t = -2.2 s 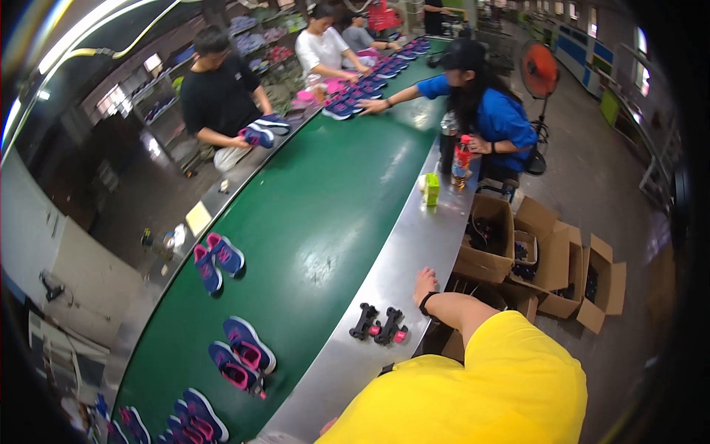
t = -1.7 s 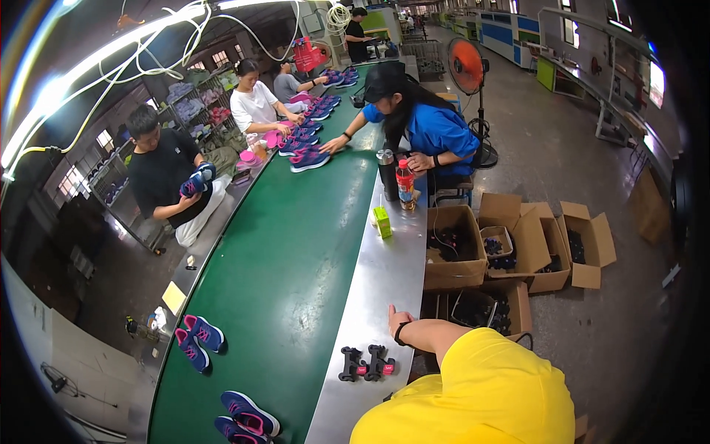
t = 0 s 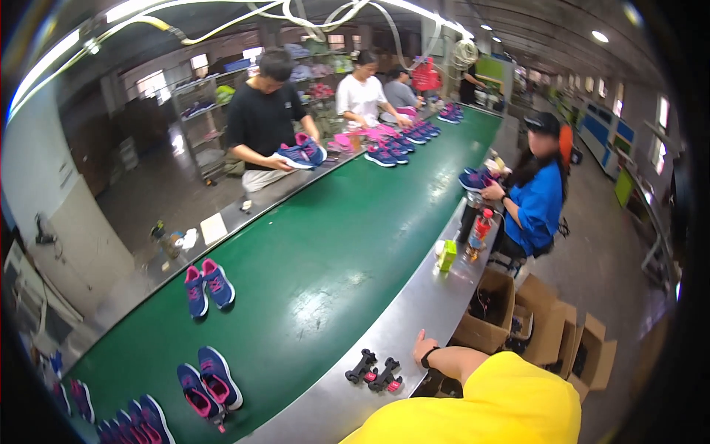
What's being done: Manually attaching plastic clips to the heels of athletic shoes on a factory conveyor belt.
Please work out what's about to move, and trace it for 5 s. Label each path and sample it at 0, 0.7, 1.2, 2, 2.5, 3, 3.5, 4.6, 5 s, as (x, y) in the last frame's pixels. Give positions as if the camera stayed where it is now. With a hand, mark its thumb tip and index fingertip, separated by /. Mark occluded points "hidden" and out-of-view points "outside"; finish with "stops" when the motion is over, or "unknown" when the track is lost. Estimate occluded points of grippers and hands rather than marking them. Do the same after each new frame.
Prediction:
left hand: outside (299, 409)/(305, 421) (297, 418)/(303, 429) (307, 435)/outside outside outside outside (327, 397)/(323, 404) (346, 374)/(342, 380)
right hand: (420, 332)/(426, 349) (407, 346)/(414, 336) (408, 337)/(414, 347) (410, 349)/(417, 334) (412, 332)/(414, 350) (414, 342)/(425, 345) (418, 355)/(423, 336) (400, 313)/(397, 310) (399, 314)/(397, 311)

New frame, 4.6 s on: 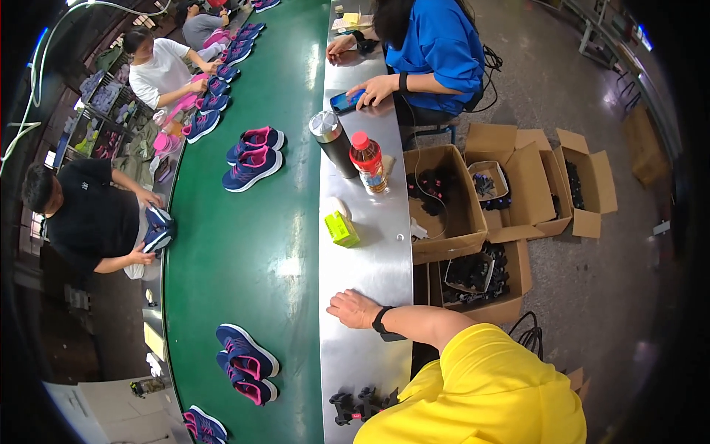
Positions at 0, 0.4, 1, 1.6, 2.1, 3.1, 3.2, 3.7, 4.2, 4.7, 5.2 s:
navy and pink sneaker: (246, 379) (246, 379) (246, 379) (246, 379) (246, 379) (246, 379) (246, 379) (251, 427) (248, 427) (253, 441) outside
navy and pink sneaker: (247, 351) (247, 351) (247, 351) (247, 351) (247, 351) (247, 351) (247, 351) (247, 351) (247, 351) (243, 415) (241, 431)
left hand: (343, 418)/(347, 420) (340, 396)/(342, 398) (345, 366)/(344, 367) (356, 355)/(353, 354) (361, 410)/(358, 408) outside (281, 442)/(265, 435) (281, 433)/(278, 429) (294, 436)/(278, 425) (286, 443)/(287, 436) outside
right hand: (342, 313)/(337, 312) (343, 314)/(338, 313) (345, 313)/(337, 312) (345, 307)/(337, 307) (352, 303)/(345, 300) (356, 406)/(346, 409) (348, 414)/(339, 414) (297, 434)/(295, 427) (286, 436)/(292, 436) (283, 429)/(275, 422) (278, 439)/(267, 433)

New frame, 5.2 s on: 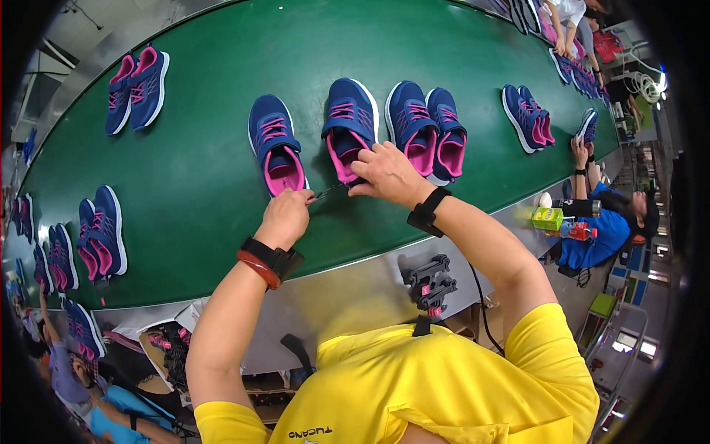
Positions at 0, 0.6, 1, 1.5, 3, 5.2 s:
navy and pink sneaker: (277, 147) (276, 145) (266, 155) (197, 178) stops
navy and pink sneaker: (349, 129) (326, 139) (239, 174) stops
navy and pink sneaker: (410, 128) (410, 128) (410, 128) (410, 128) (385, 139) (323, 162)
navy and pink sneaker: (446, 135) (446, 135) (446, 135) (446, 135) (437, 137) (374, 160)
navy and pink sneaker: (520, 119) (520, 119) (520, 119) (520, 119) (520, 119) (433, 137)
navy and pink sneaker: (538, 115) (538, 115) (538, 115) (538, 115) (538, 115) (468, 142)
black plastic clip with pink label: (323, 194) (307, 217) (213, 241) stops
black plastic clip with pink label: hidden hidden hidden (433, 274) (417, 204) (359, 234)
left hand: (303, 202)/(310, 195) (301, 214)/(313, 204) (275, 230)/(295, 199) (305, 234)/(324, 207) (372, 209)/(380, 191) (317, 241)/(323, 219)
right hand: (354, 193)/(362, 173) (346, 197)/(347, 179) (399, 239)/(398, 235) (432, 266)/(429, 255) (424, 179)/(422, 165) (434, 182)/(441, 172)

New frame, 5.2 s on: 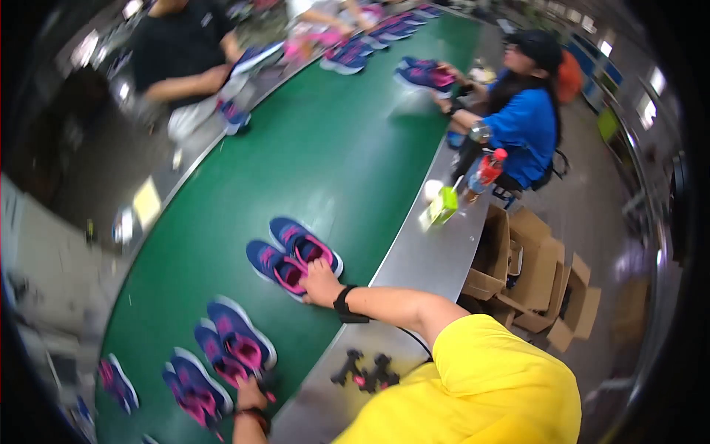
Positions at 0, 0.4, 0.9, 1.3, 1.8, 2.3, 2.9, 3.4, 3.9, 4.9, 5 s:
navy and pink sneaker: (223, 354) (215, 361) (195, 391) stops
navy and pink sneaker: (243, 334) (228, 345) stops
navy and pink sneaker: (278, 270) (258, 310) (258, 313) (257, 314) (257, 316) (256, 322) (249, 324) (224, 359) stops
navy and pink sneaker: (305, 245) (276, 291) (276, 291) (276, 291) (276, 291) (271, 294) (264, 302) (242, 341) stops
navy and pink sneaker: hidden hidden hidden hidden (270, 252) (270, 252) (270, 252) (270, 252) (274, 251) (246, 292) (247, 291)
navy and pink sneaker: hidden hidden hidden hidden (287, 222) (287, 222) (287, 222) (287, 222) (287, 222) (257, 253) (259, 251)
black plastic clip with pink label: (267, 387) (246, 396) stops
black plastic clip with pink label: hidden hidden (335, 378) (303, 340) (304, 351) (291, 343) (286, 350) hidden hidden (257, 389) (257, 389)
black plastic clip with pink label: hidden hidden hidden hidden hidden hidden hidden (344, 351) (319, 267) (268, 315) (270, 314)
left hand: (267, 397)/(259, 382) (243, 402)/(242, 381) (280, 341)/(278, 332) (285, 341)/(281, 336) (297, 347)/(297, 331) (290, 354)/(291, 337) (286, 357)/(287, 340) (281, 307)/(279, 288) (295, 285)/(295, 280) (296, 309)/(294, 290) (297, 308)/(296, 291)
right hand: (307, 301)/(307, 288) (340, 345)/(330, 342) (345, 362)/(344, 359) (318, 344)/(310, 334) (306, 341)/(308, 344) (313, 320)/(302, 313) (298, 321)/(287, 317) (365, 352)/(359, 347) (328, 281)/(330, 285) (317, 266)/(297, 266) (319, 264)/(297, 260)

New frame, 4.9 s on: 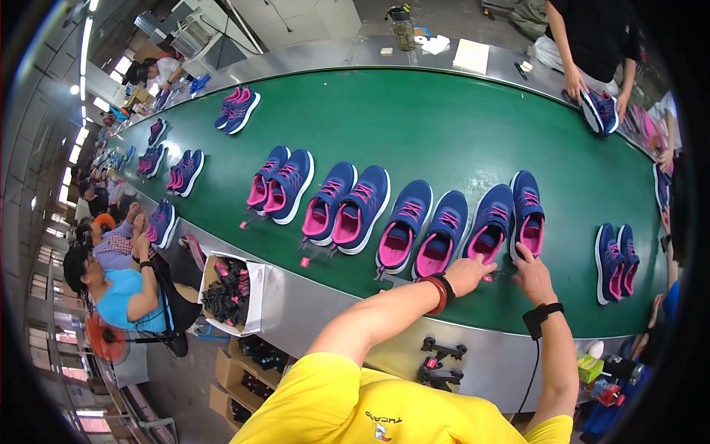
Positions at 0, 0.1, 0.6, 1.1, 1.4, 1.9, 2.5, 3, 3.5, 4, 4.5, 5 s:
navy and pink sneaker: (488, 225) (490, 226) (491, 229) (495, 238) (505, 243) (524, 255) (530, 332) stops
navy and pink sneaker: (527, 216) (530, 218) (521, 236) (530, 251) (540, 253) (553, 268) (555, 337) stops
black plastic clip with pink label: (498, 275) (500, 277) (489, 276) (491, 284) (493, 286) (474, 321) stops
left hand: (476, 276)/(493, 265) (478, 277)/(493, 267) (456, 270)/(469, 266) (455, 273)/(467, 270) (458, 277)/(470, 273) (440, 282)/(461, 271) (395, 323)/(402, 295) (390, 339)/(404, 296) (387, 327)/(399, 296) (391, 306)/(404, 281) (386, 350)/(405, 302) (425, 309)/(425, 305)
right hand: (522, 277)/(518, 259) (524, 278)/(524, 256) (493, 276)/(500, 260) (494, 288)/(503, 278) (493, 285)/(499, 278) (486, 297)/(495, 272) (513, 348)/(529, 331) (500, 369)/(529, 326) (514, 333)/(522, 307) (508, 341)/(525, 313) (513, 348)/(527, 322) (473, 343)/(476, 332)

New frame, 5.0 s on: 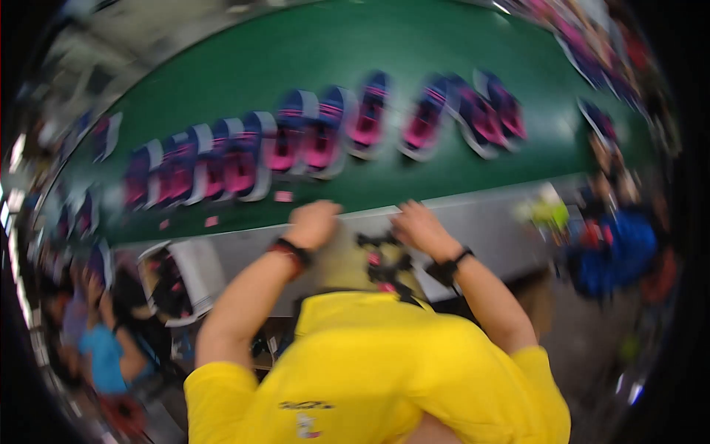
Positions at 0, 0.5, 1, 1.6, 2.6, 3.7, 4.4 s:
navy and pink sneaker: (369, 114) (397, 114) (360, 138) (350, 141) (330, 141) (308, 136) (308, 136)
navy and pink sneaker: (425, 117) (425, 117) (425, 117) (425, 117) (386, 137) (345, 136) (345, 136)
navy and pink sneaker: (474, 117) (474, 117) (474, 117) (474, 117) (474, 117) (474, 117) (429, 127)
black plastic clip with pink label: hidden (390, 242) (367, 195) (355, 209) (339, 183) hidden (300, 198)
black plastic clip with pink label: hidden hidden hidden hidden hidden (375, 259) (449, 182)
left hand: (336, 218)/(336, 215) (373, 158)/(370, 151) (348, 179)/(355, 170) (340, 179)/(344, 172) (315, 187)/(329, 177) (338, 174)/(350, 162) (425, 170)/(433, 159)
right hand: (403, 237)/(402, 225) (403, 248)/(398, 237) (375, 197)/(375, 189) (363, 205)/(362, 194) (371, 185)/(371, 166) (384, 257)/(382, 247) (456, 186)/(454, 188)

